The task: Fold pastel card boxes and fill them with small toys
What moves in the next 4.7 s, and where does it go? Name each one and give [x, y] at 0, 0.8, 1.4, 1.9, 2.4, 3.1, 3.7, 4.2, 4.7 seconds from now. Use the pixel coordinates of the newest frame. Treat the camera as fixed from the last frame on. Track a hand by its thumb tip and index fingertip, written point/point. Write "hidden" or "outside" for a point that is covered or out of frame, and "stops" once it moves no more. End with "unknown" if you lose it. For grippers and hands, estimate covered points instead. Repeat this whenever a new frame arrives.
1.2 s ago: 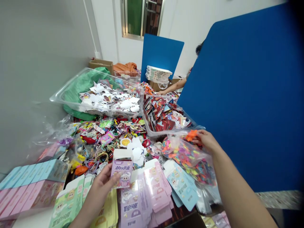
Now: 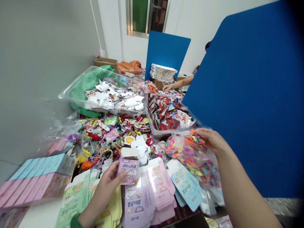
purple card box: [128, 169] [129, 175] [128, 173] [117, 176] [109, 174] [114, 165] [119, 175] [113, 172] [117, 182]
small teal toy: hidden hidden [133, 161] [123, 163] [115, 162] [119, 154] hidden hidden hidden
pink cartoon packet: [112, 135] [112, 135] [112, 135] [112, 135] [116, 132] [124, 136] [116, 168] hidden hidden
left hand: [129, 168]/[127, 160] [129, 176]/[130, 163] [128, 174]/[129, 162] [115, 178]/[117, 166] [107, 177]/[109, 165] [112, 170]/[112, 160] [118, 177]/[118, 161] [108, 178]/[108, 166] [112, 192]/[112, 176]
right hand: [193, 131]/[195, 133] [134, 161]/[128, 166] [134, 155]/[133, 159] [116, 134]/[118, 136] [118, 131]/[121, 133] [126, 136]/[130, 137] [126, 164]/[125, 163] outside unknown

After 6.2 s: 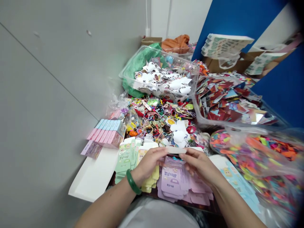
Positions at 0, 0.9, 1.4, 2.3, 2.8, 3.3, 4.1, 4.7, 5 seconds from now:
purple card box: [175, 157] [175, 162] [176, 159] [180, 169] [94, 151] [90, 151] [95, 150] stops
purple card box: [171, 178] [171, 178] [171, 178] [171, 178] [171, 178] [171, 178] [171, 178] [174, 172] [174, 173]
left hand: [171, 151]/[175, 152] [176, 163]/[176, 160] [175, 158]/[174, 159] [174, 172]/[177, 164] [96, 155]/[92, 151] [93, 153]/[89, 150] [170, 173]/[168, 171] [174, 171]/[170, 160] [175, 176]/[167, 158]
right hand: [179, 154]/[177, 155] [184, 165]/[181, 161] [184, 161]/[180, 160] [192, 175]/[180, 169] unknown

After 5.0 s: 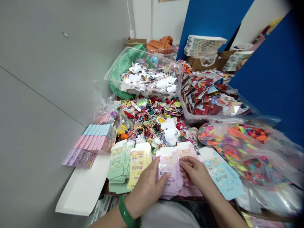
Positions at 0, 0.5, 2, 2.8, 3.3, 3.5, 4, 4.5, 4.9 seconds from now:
purple card box: [167, 171] [166, 173] [169, 149] [165, 152] [162, 156] [161, 157] [161, 155] [158, 154] [162, 161]
left hand: [168, 174]/[159, 157] [169, 176]/[160, 158] [176, 142]/[170, 135] [172, 148]/[167, 134] [172, 159]/[170, 153] [171, 157]/[170, 151] [169, 155]/[169, 150] [167, 156]/[167, 150] [169, 149]/[171, 146]
right hand: [178, 161]/[179, 161] [175, 162]/[177, 166] [174, 134]/[171, 130] [171, 135]/[168, 129] [168, 140]/[166, 141] [170, 141]/[165, 141] [166, 141]/[160, 137] [169, 146]/[165, 138] [168, 142]/[163, 135]

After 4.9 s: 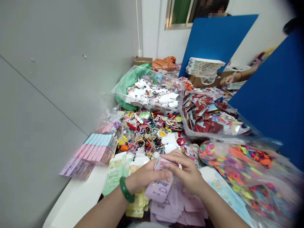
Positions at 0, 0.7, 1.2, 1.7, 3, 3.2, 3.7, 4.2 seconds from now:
purple card box: [161, 181] [153, 154] [156, 155] [158, 157] [161, 157] [164, 162] [155, 154] [159, 164]
dark red booklet with gold emblem: hidden hidden [226, 117] [216, 113] [207, 125] [206, 127] stops
dark blue picture card: hidden hidden hidden hidden [180, 140] [174, 150] [156, 146] hidden
left hand: [169, 167]/[170, 164] [153, 154]/[152, 146] [154, 153]/[152, 143] [157, 156]/[155, 146] [160, 157]/[160, 149] [163, 160]/[163, 150] [152, 154]/[151, 147] [153, 166]/[154, 159]
right hand: [168, 160]/[163, 152] [216, 120]/[220, 123] [234, 115]/[234, 118] [224, 113]/[225, 114] [188, 134]/[184, 135] [176, 141]/[170, 140] [182, 137]/[180, 139] [171, 139]/[172, 133]

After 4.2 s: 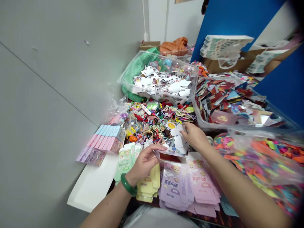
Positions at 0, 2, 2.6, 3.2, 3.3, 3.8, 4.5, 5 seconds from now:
purple card box: [169, 156] [169, 150] [170, 156] [173, 156] [173, 156] [171, 158] [173, 168] [167, 161]
white die-cut sticker: [177, 130] [184, 144] [177, 144] [179, 151] [178, 151] [177, 153] hidden hidden
left hand: [163, 159]/[164, 151] [164, 155]/[164, 146] [166, 155]/[168, 148] [169, 161]/[171, 153] [168, 161]/[170, 153] [165, 161]/[170, 154] [170, 162]/[172, 156] [170, 157]/[164, 147]
right hand: [182, 131]/[183, 125] [197, 141]/[196, 144] [183, 143]/[179, 145] [186, 155]/[183, 159] [187, 155]/[185, 160] [185, 159]/[183, 163] [184, 157]/[177, 144] [277, 147]/[274, 149]

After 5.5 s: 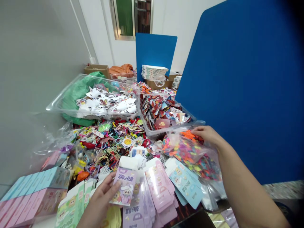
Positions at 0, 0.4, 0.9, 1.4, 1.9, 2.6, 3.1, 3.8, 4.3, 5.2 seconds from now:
purple card box: [124, 184] [124, 181] [162, 136] [191, 125] [188, 129] [108, 179] [65, 183] [75, 195] [90, 187] [116, 186]
small orange plastic toy: [189, 134] [191, 133] [193, 134] [201, 134] [206, 130] hidden hidden hidden hidden hidden
dark brown hair clip: hidden hidden hidden hidden hidden hidden hidden [122, 150] [124, 152] [120, 177]
left hand: [122, 180]/[120, 169] [122, 177]/[123, 168] [158, 134]/[162, 131] [189, 123]/[190, 122] [187, 128]/[184, 128] [109, 182]/[112, 172] [61, 186]/[69, 176] [73, 197]/[77, 187] [90, 190]/[90, 183] [120, 188]/[118, 180]
right hand: [190, 132]/[192, 134] [191, 134]/[193, 131] [193, 131]/[194, 131] [195, 127]/[196, 128] [210, 123]/[211, 125] [113, 168]/[104, 172] [132, 146]/[132, 149] [124, 150]/[127, 150] [125, 151]/[130, 145] [121, 184]/[116, 180]

